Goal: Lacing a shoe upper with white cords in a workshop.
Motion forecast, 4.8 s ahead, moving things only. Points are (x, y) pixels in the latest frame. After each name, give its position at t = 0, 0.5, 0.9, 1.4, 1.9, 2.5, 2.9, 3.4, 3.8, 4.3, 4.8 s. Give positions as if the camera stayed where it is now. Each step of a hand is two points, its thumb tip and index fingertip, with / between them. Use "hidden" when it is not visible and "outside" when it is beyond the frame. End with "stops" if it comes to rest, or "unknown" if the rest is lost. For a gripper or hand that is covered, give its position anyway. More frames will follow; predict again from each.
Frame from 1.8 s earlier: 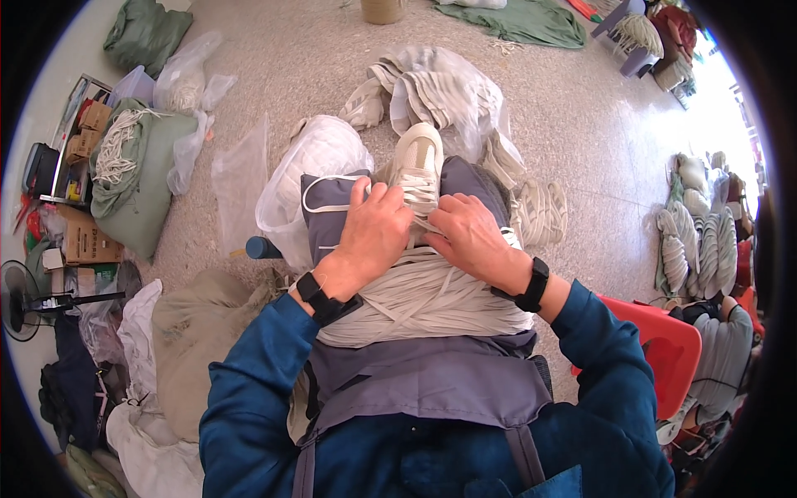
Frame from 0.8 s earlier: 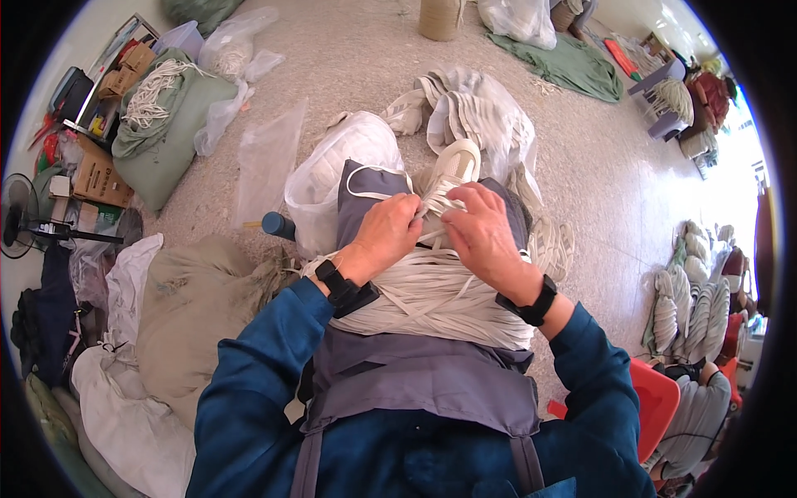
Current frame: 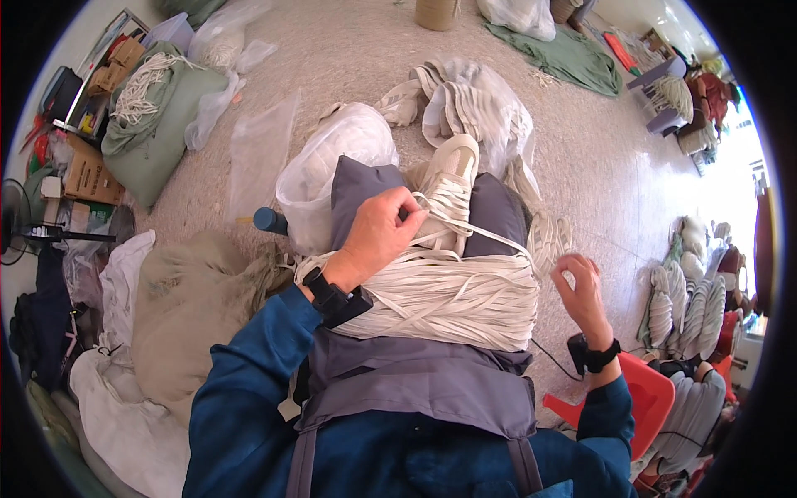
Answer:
left hand: (421, 216)/(410, 212) (425, 207)/(424, 208) (425, 223)/(416, 213) (441, 230)/(440, 222) (442, 234)/(453, 226) (282, 183)/(291, 179) (340, 194)/(346, 192) (419, 206)/(416, 205) (414, 217)/(414, 216) (422, 232)/(407, 225) (431, 240)/(422, 237)
right hand: (557, 275)/(560, 272) (479, 242)/(478, 225) (488, 257)/(493, 256) (453, 302)/(460, 300) (468, 280)/(471, 279) (534, 281)/(527, 285) (630, 238)/(627, 229) (586, 225)/(577, 206) (544, 232)/(542, 232) (484, 246)/(489, 241) (474, 236)/(480, 236)

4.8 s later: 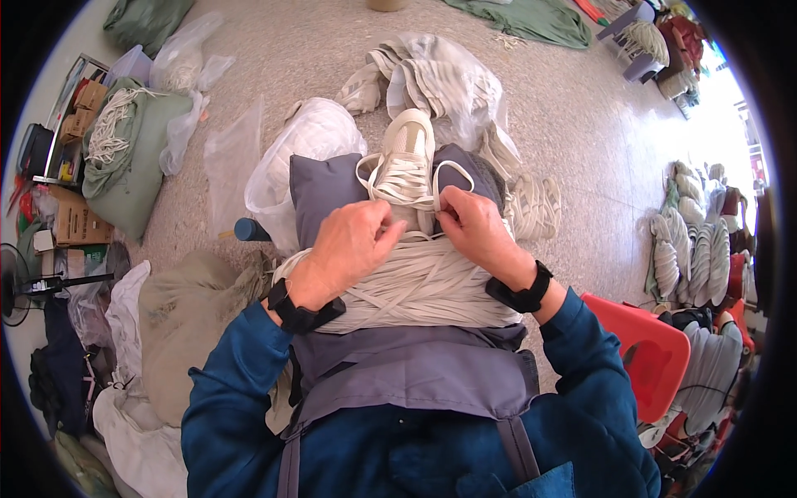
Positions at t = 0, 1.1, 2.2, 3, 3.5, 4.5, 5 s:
flat white shoelace: (405, 192) (404, 183) (400, 191) (389, 186) (383, 177) (409, 202) (405, 202)
left hand: (394, 224)/(386, 222) (417, 217)/(422, 212) (364, 204)/(368, 209) (373, 220)/(361, 210) (378, 207)/(375, 206) (376, 184)/(375, 180) (367, 185)/(370, 180)
right hand: (442, 212)/(449, 211) (434, 210)/(438, 206) (438, 198)/(436, 197) (418, 210)/(414, 196) (398, 205)/(398, 199) (487, 236)/(490, 233) (462, 244)/(467, 243)

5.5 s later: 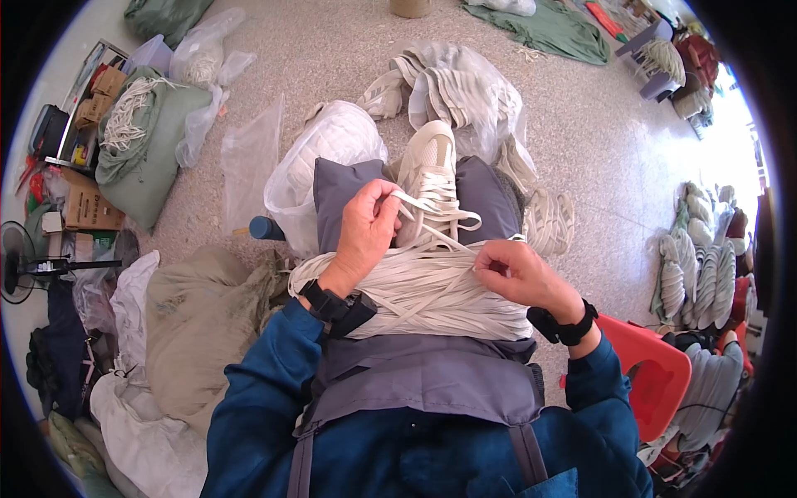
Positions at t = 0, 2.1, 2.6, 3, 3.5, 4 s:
cream sneaker upper: (427, 181) (547, 168) (537, 150) (542, 141) (546, 107) (511, 139)
flat white shoelace: (431, 214) hidden (532, 114) (527, 103) (525, 90) (491, 121)
cream sneaker upper: hidden (429, 220) (440, 209) (424, 199) (418, 234) (434, 244)
left hand: (399, 196)/(401, 196) (388, 223)/(393, 215) (422, 207)/(440, 172) (412, 182)/(412, 165) (393, 232)/(412, 197) (440, 252)/(470, 219)
right hand: (480, 274)/(483, 272) (594, 174)/(573, 157) (605, 164)/(575, 135) (611, 179)/(577, 136) (578, 136)/(560, 110) (522, 152)/(506, 132)

